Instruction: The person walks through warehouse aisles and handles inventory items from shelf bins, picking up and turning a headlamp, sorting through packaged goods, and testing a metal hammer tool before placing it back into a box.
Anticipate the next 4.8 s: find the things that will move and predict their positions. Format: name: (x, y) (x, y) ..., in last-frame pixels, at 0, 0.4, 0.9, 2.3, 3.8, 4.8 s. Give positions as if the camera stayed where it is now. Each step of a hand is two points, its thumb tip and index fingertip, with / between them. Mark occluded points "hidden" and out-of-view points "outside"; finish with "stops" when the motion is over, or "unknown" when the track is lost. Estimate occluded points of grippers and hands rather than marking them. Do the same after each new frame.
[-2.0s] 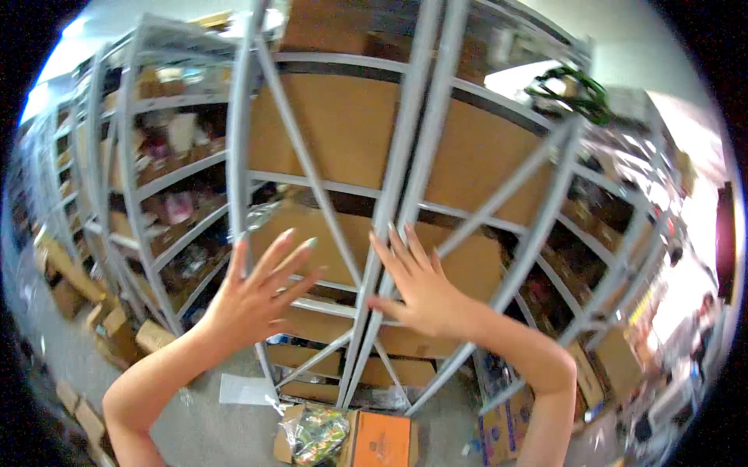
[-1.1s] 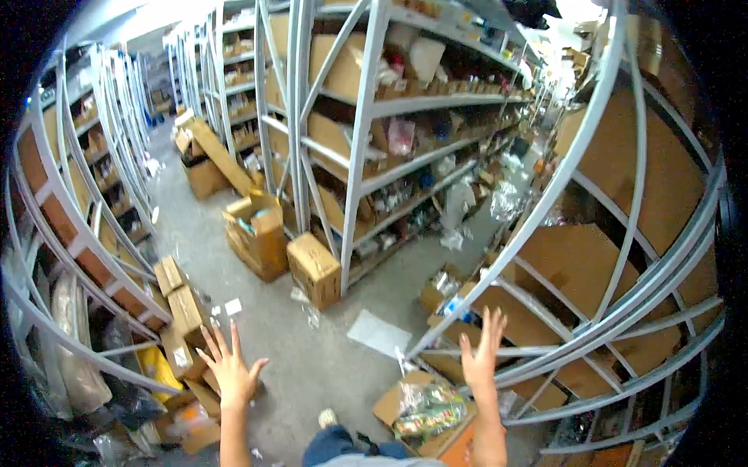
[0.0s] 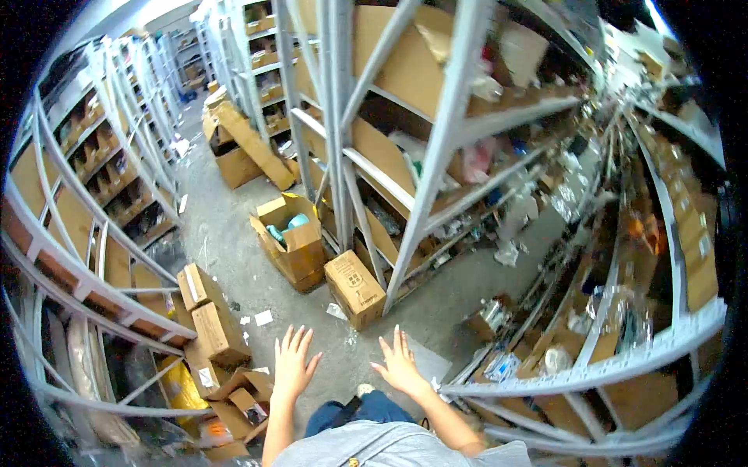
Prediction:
left hand: (318, 358)/(307, 334) (255, 350)/(239, 340) (196, 238)/(178, 221) (161, 158)/(156, 156) (171, 123)/(170, 123) (171, 106)/(171, 107)

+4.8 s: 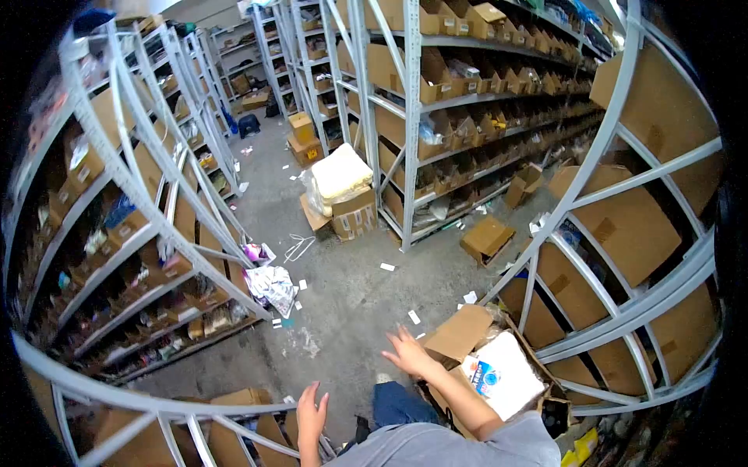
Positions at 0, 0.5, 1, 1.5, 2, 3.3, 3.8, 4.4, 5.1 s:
black headlamp with orange rim: hidden hidden (596, 168) (596, 168) (596, 168) (596, 168) (597, 169) (585, 148) (568, 144)
left hand: (326, 396)/(316, 384) (342, 301)/(340, 293) (362, 197)/(365, 191) (391, 198)/(394, 196) (471, 162)/(474, 161) (538, 165)/(542, 171) (534, 156)/(539, 162) (537, 144)/(548, 149) (564, 137)/(571, 151)
right hand: (384, 354)/(387, 333) (401, 289)/(411, 279) (403, 238)/(418, 238) (430, 220)/(445, 224) (493, 177)/(505, 180) (557, 148)/(559, 148) (590, 167)/(604, 170) (582, 138)/(590, 155) (558, 137)/(569, 143)

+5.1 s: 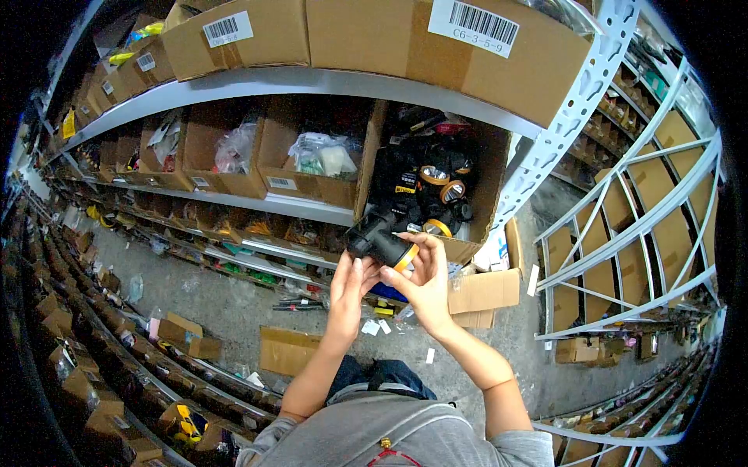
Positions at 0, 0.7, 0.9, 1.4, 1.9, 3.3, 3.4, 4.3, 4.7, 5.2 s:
black headlamp with orange rim: (382, 243) (373, 255) (364, 252) (368, 252) (376, 232) (375, 258) (375, 261) (371, 262) (404, 260) (375, 288)
left hand: (353, 261)/(357, 241) (384, 297)/(307, 239) (374, 294)/(315, 255) (384, 278)/(328, 226) (383, 273)/(315, 223) (350, 279)/(368, 265) (353, 281)/(371, 267) (348, 282)/(367, 270) (355, 271)/(375, 273) (344, 282)/(364, 295)
right hand: (387, 273)/(412, 237) (398, 260)/(407, 207) (392, 264)/(390, 230) (396, 258)/(366, 250) (374, 270)/(405, 219) (378, 263)/(372, 256) (377, 264)/(372, 264) (375, 263)/(368, 260) (416, 261)/(408, 253) (373, 298)/(373, 280)

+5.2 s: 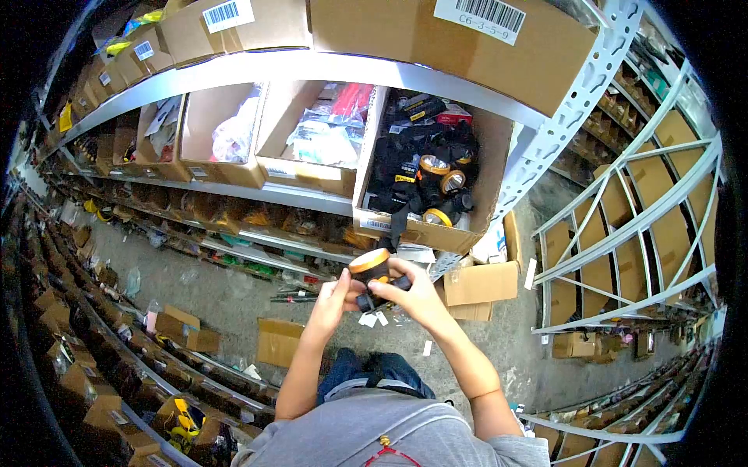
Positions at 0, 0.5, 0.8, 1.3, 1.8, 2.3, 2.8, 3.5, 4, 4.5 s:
black headlamp with orange rim: (374, 278) (399, 268) (394, 270) (385, 271) (383, 273) (384, 274) (385, 270) (381, 272) (383, 273) (365, 264)
left hand: (343, 271)/(363, 285) (354, 282)/(375, 287) (352, 284)/(374, 289) (344, 284)/(368, 285) (366, 297)/(369, 280) (369, 297)/(371, 283) (370, 294)/(372, 281) (368, 291)/(370, 284) (369, 293)/(370, 290) (354, 289)/(351, 279)
right hand: (373, 287)/(372, 270) (414, 268)/(404, 263) (401, 268)/(394, 262) (385, 272)/(383, 267) (379, 280)/(383, 265) (383, 277)/(382, 269) (383, 276)/(382, 265) (380, 273)/(379, 268) (384, 273)/(381, 274) (411, 246)/(410, 228)

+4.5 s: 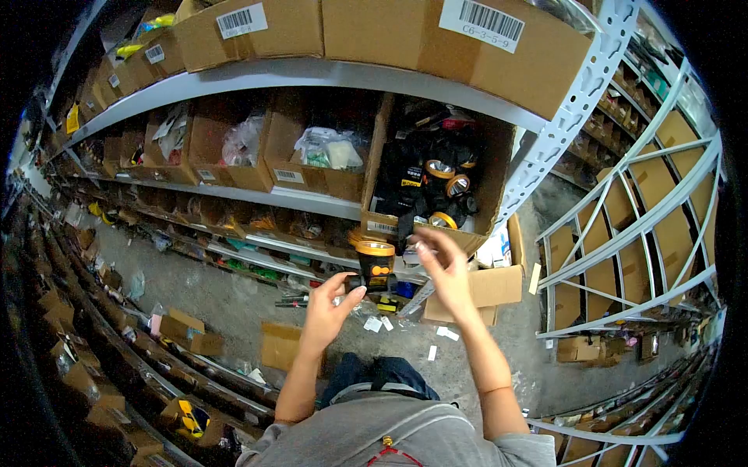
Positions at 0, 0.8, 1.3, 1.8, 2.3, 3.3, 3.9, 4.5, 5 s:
black headlamp with orange rim: (373, 266) (422, 186) (412, 201) (408, 195) stops
small translucent plastic container: hidden hidden hidden hidden hidden (469, 226) (469, 226) (479, 192) (476, 219)
left hand: (362, 290)/(359, 280) (408, 194)/(396, 164) (390, 187)/(391, 184) (437, 189)/(435, 167) (444, 179)/(447, 142) (463, 199)/(469, 187) (472, 210)/(472, 199) (478, 205)/(473, 190) (472, 228)/(483, 209)
right hand: (418, 248)/(417, 231) (452, 222)/(447, 196) (493, 209)/(486, 190) (512, 196)/(508, 185) (510, 231)/(507, 221) (503, 244)/(503, 232) (501, 242)/(501, 232) (496, 242)/(496, 230) (495, 244)/(495, 232)

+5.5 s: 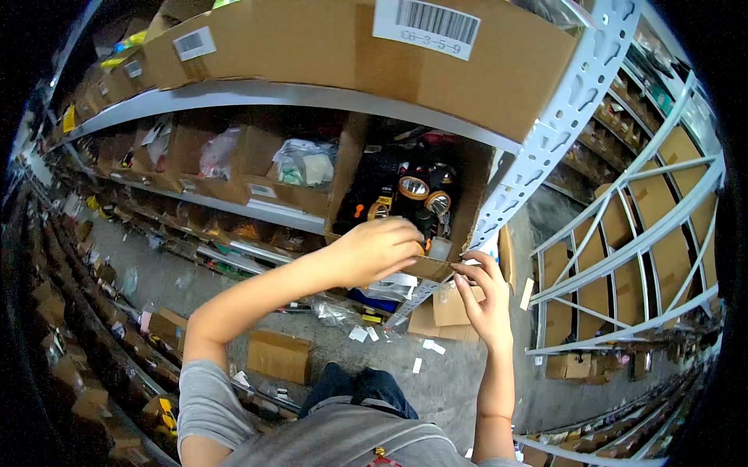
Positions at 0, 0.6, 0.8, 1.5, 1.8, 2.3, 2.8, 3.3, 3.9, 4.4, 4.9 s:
clear bag of green and white pieces: (300, 163) (300, 163) (301, 168) (320, 171) (302, 162) (259, 207) (246, 211) (252, 224) (277, 152) (327, 184) (328, 183)
left hand: (412, 264)/(416, 252) (265, 186)/(268, 175) (286, 151)/(298, 142) (308, 148)/(318, 141) (264, 138)/(271, 143) (215, 188)/(233, 183) (230, 214)/(237, 197) (234, 228)/(243, 208) (269, 154)/(273, 147) (324, 188)/(322, 164) (313, 171)/(319, 170)
right hand: (458, 282)/(458, 270) (438, 286)/(437, 276) (431, 286)/(429, 273) (349, 261)/(348, 253) (283, 227)/(295, 214) (261, 209)/(249, 185) (280, 199)/(289, 184) (266, 215)/(270, 216) (263, 269)/(264, 269) (279, 280)/(279, 287) (269, 286)/(272, 291)

